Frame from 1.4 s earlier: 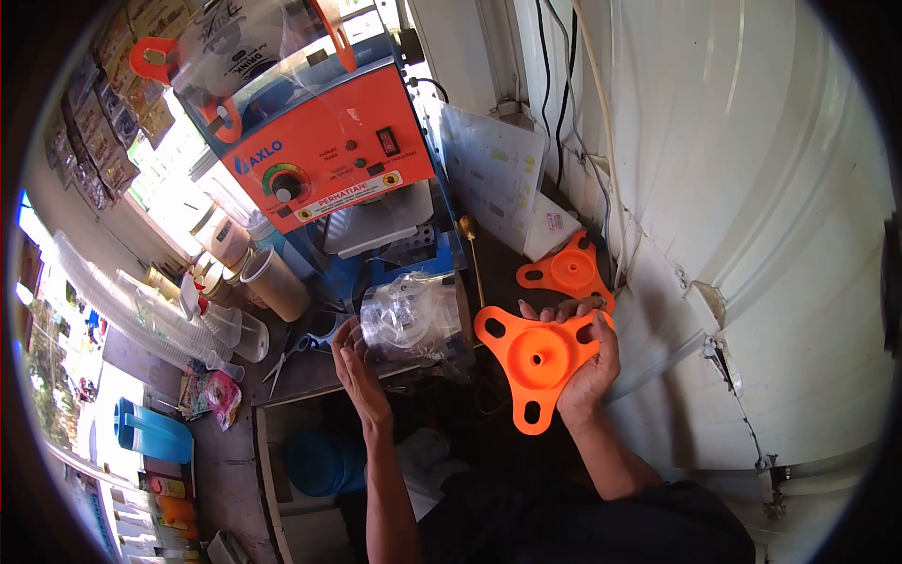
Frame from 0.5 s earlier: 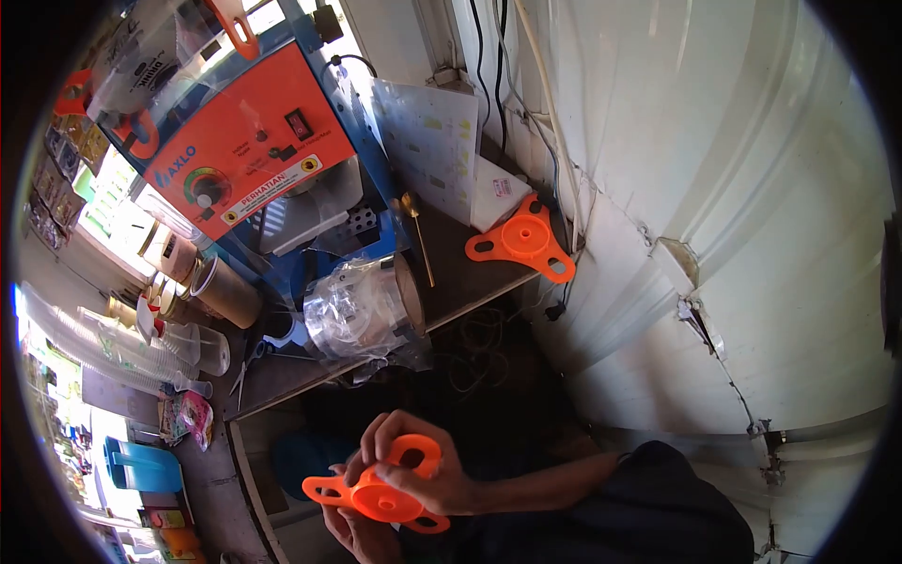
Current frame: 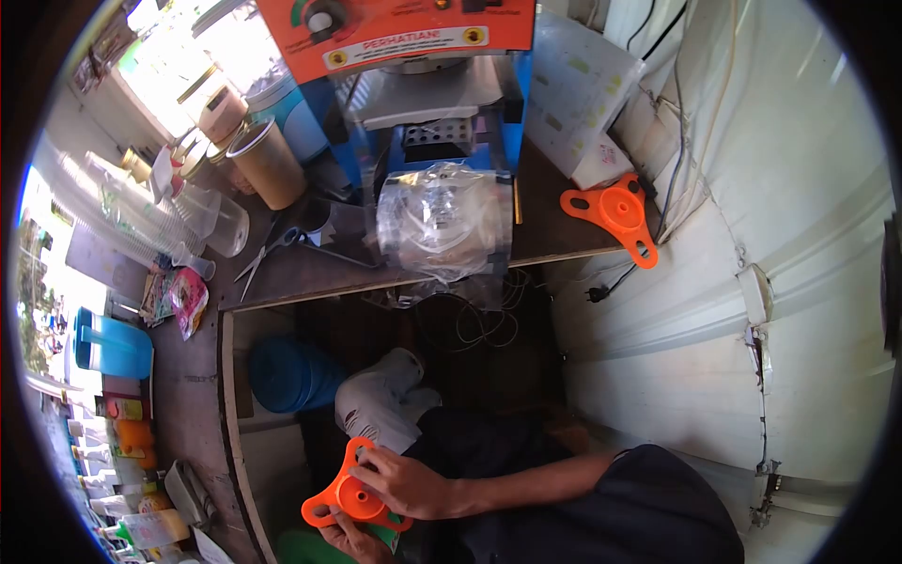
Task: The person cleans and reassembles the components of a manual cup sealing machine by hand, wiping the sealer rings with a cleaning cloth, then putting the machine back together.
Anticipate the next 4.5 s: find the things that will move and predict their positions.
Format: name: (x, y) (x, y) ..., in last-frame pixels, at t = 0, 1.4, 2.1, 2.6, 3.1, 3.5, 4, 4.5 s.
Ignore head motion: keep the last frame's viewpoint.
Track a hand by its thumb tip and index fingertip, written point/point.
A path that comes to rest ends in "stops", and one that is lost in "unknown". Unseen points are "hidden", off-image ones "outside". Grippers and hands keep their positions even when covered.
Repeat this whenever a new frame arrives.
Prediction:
orange three-armed plastic roll holder: (359, 495) (205, 492) (211, 481) (210, 487) (342, 504) (381, 501) (336, 524) (314, 494)
yellow rubber band: hidden hidden hidden (233, 435) (353, 457) hidden hidden hidden
left hand: (328, 511)/(323, 500) (187, 497)/(186, 476) (191, 490)/(194, 472) (183, 502)/(191, 475) (255, 502)/(259, 464) (294, 474)/(310, 442) (284, 503)/(301, 473) (272, 499)/(296, 465)
right hand: (374, 489)/(352, 472) (194, 326)/(191, 327) (189, 327)/(185, 322) (217, 419)/(216, 426) (352, 454)/(345, 437) (363, 457)/(359, 435) (365, 479)/(382, 482) (358, 434)/(358, 430)

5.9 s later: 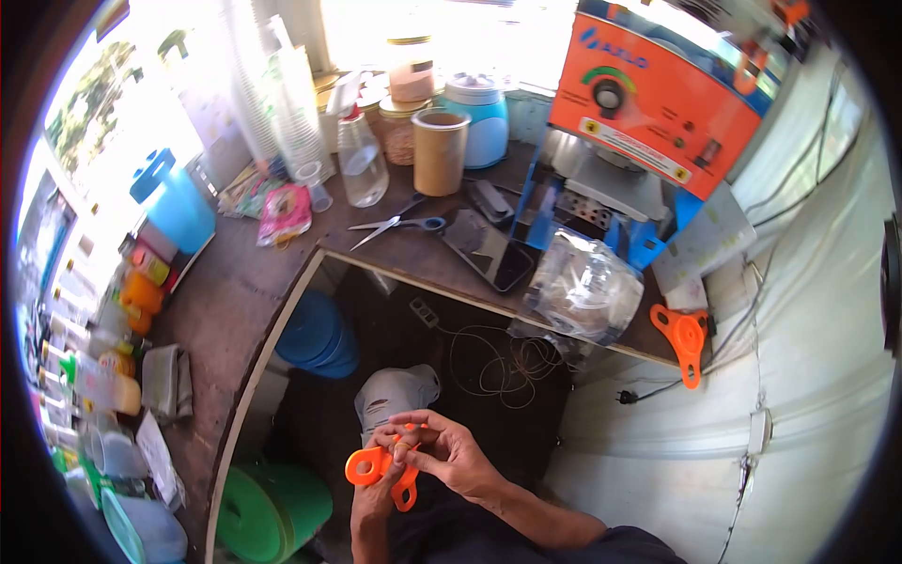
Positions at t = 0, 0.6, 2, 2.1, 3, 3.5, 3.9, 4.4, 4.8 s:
orange three-armed plastic roll holder: (390, 462) (406, 460) (401, 463) (397, 464) (381, 437) (403, 441) (412, 459) (415, 485) (398, 450)
yellow rubber band: hidden (427, 444) (396, 452) (398, 455) (395, 458) (403, 453) (410, 450) (419, 445) (427, 450)
left hand: (407, 460)/(402, 444) (386, 442)/(406, 419) (378, 448)/(395, 420) (374, 449)/(394, 419) (351, 425)/(355, 414) (386, 424)/(390, 417) (384, 434)/(396, 420) (395, 457)/(407, 445) (368, 426)/(377, 424)
right hand: (404, 456)/(395, 417) (423, 447)/(428, 429) (406, 481)/(408, 437) (412, 482)/(416, 444) (419, 491)/(411, 485) (411, 494)/(399, 474) (427, 487)/(407, 478) (443, 477)/(444, 446) (435, 464)/(455, 446)

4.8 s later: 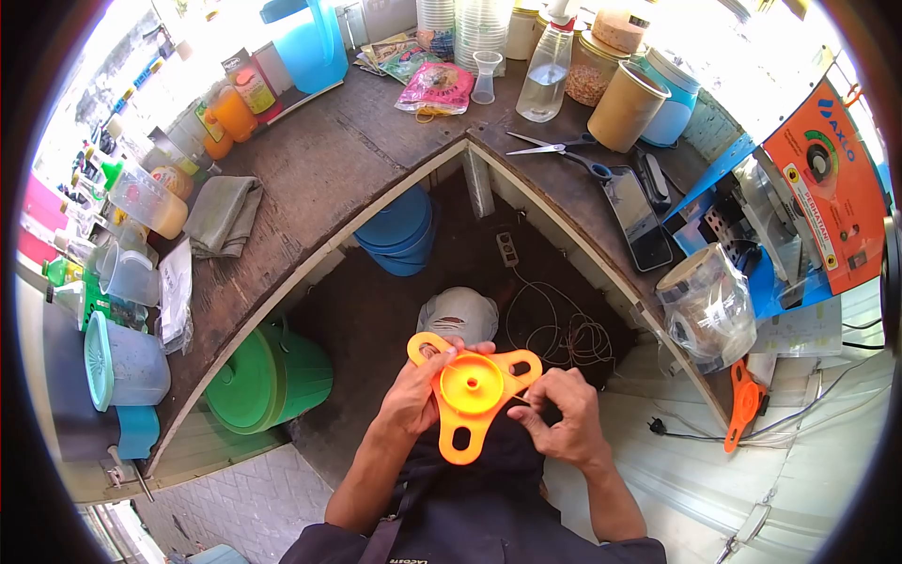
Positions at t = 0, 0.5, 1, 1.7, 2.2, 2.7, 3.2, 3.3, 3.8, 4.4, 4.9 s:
orange three-armed plastic roll holder: (471, 385) (486, 359) (499, 368) (487, 397) (499, 384) (505, 383) (474, 370) (474, 376) (475, 384) (473, 371) (478, 356)
yellow rubber band: (505, 398) (512, 385) (509, 382) (504, 378) (499, 380) (506, 377) (493, 372) (494, 372) (494, 370) (497, 384) (499, 379)
left hand: (451, 345)/(460, 347) (461, 324)/(467, 324) (486, 339)/(495, 338) (464, 340)/(494, 365) (476, 360)/(490, 372) (487, 382)/(492, 369) (450, 355)/(456, 341) (450, 360)/(454, 347) (447, 360)/(452, 352) (444, 351)/(451, 342) (451, 342)/(457, 332)
right hand: (505, 416)/(535, 405) (493, 434)/(508, 424) (480, 425)/(480, 400) (530, 374)/(520, 372) (501, 388)/(511, 378) (504, 384)/(512, 373) (536, 389)/(526, 376) (542, 380)/(532, 367) (538, 357)/(531, 359) (520, 369)/(536, 365) (507, 392)/(510, 385)

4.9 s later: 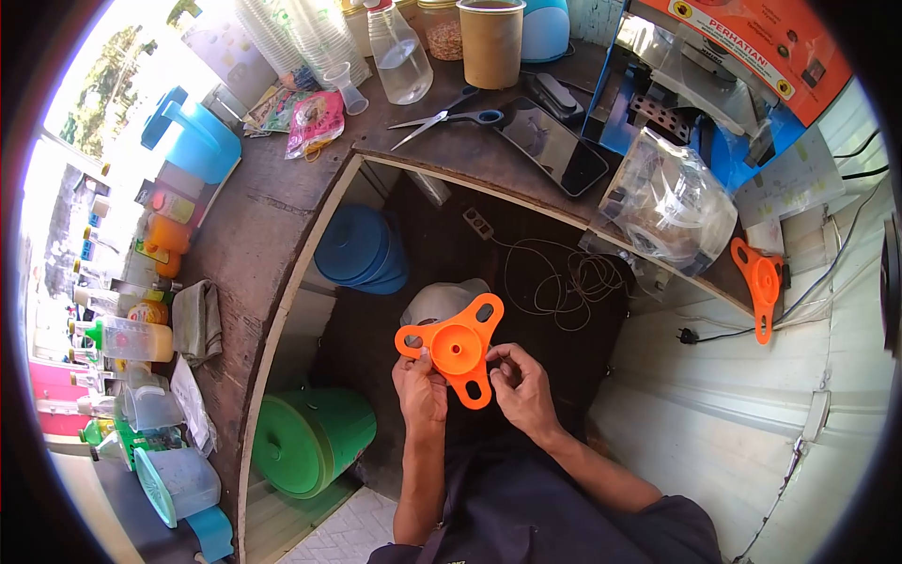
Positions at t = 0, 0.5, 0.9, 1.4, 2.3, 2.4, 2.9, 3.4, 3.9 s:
orange three-armed plastic roll holder: (457, 348) (454, 330) (463, 324) (475, 316) (457, 377) (452, 369) (460, 354) (446, 352) (469, 346)
yellow rubber band: (482, 364) (490, 351) (500, 343) (487, 348) (473, 399) (469, 401) (473, 386) hidden hidden
left hand: (424, 346)/(428, 334) (423, 328)/(428, 317) (428, 323)/(433, 312) (439, 316)/(438, 306) (436, 347)/(449, 357) (435, 344)/(448, 353) (428, 334)/(440, 334) (414, 340)/(430, 338) (424, 358)/(440, 338)
right hand: (495, 372)/(495, 365) (502, 369)/(502, 365) (506, 380)/(503, 372) (499, 379)/(499, 374) (499, 401)/(489, 401) (495, 398)/(488, 402) (486, 399)/(492, 391) (470, 399)/(472, 378) (485, 392)/(501, 378)

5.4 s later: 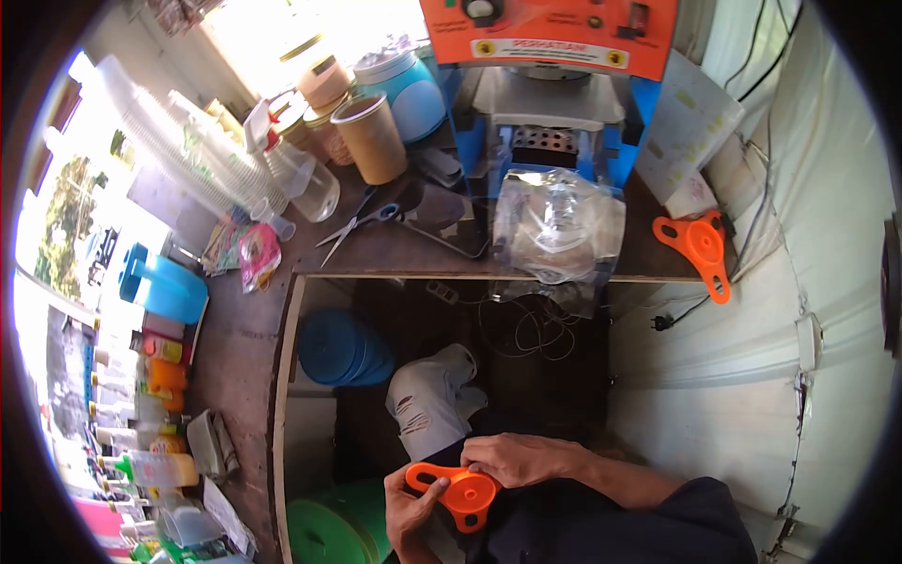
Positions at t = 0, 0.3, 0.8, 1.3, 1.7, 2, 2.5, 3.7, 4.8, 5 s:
orange three-armed plastic roll holder: (468, 492) (468, 491) (439, 452) (446, 458) (433, 452) (447, 462) (400, 435) (251, 388) stops
laminated printed sheet: (686, 127) (686, 127) (686, 127) (686, 127) (686, 127) (686, 127) (686, 127) (680, 101) (663, 115) (683, 137)
left hand: (450, 476)/(441, 473) (446, 472)/(431, 459) (406, 450)/(402, 441) (420, 469)/(424, 459) (401, 454)/(383, 452) (429, 460)/(417, 454) (345, 488)/(337, 484) (436, 435)/(403, 423) stops
right hand: (473, 471)/(473, 467) (472, 472)/(468, 463) (456, 451)/(456, 446) (460, 454)/(459, 450) (447, 450)/(449, 448) (456, 459)/(456, 453) (419, 433)/(417, 429) (653, 162)/(646, 135) (650, 76)/(640, 72) (674, 30)/(674, 35)

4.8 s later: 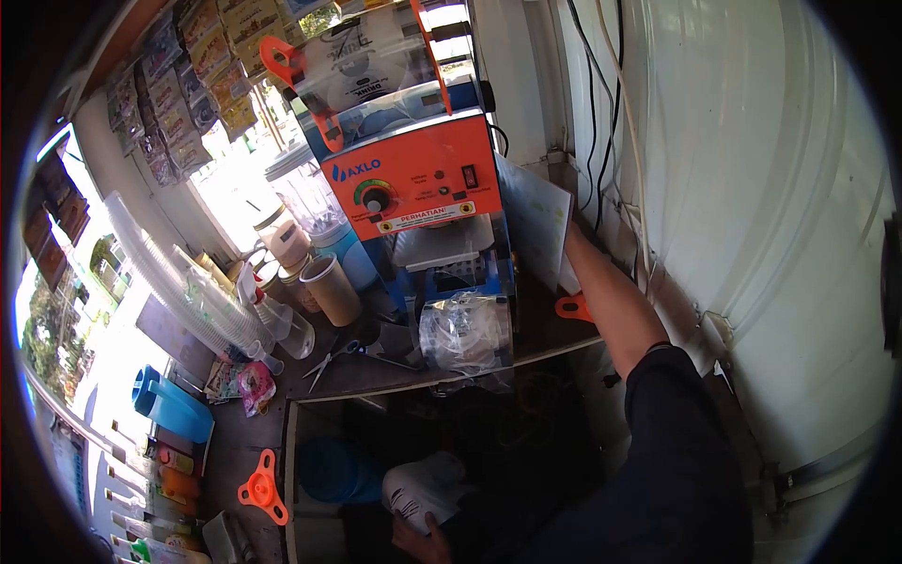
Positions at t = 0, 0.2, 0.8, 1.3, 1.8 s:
white cleaning tissue: hidden (523, 148) (493, 201) (373, 535) (374, 548)
laminated printed sheet: (536, 219) (539, 243) stops
left hand: (430, 515)/(397, 514) (428, 517)/(395, 515) (410, 519)/(379, 508) (389, 553)/(376, 534) (376, 556)/(358, 539)
right hand: (530, 185)/(524, 182) (531, 142)/(535, 144) (496, 254)/(486, 241) (379, 515)/(364, 511) (383, 535)/(361, 539)

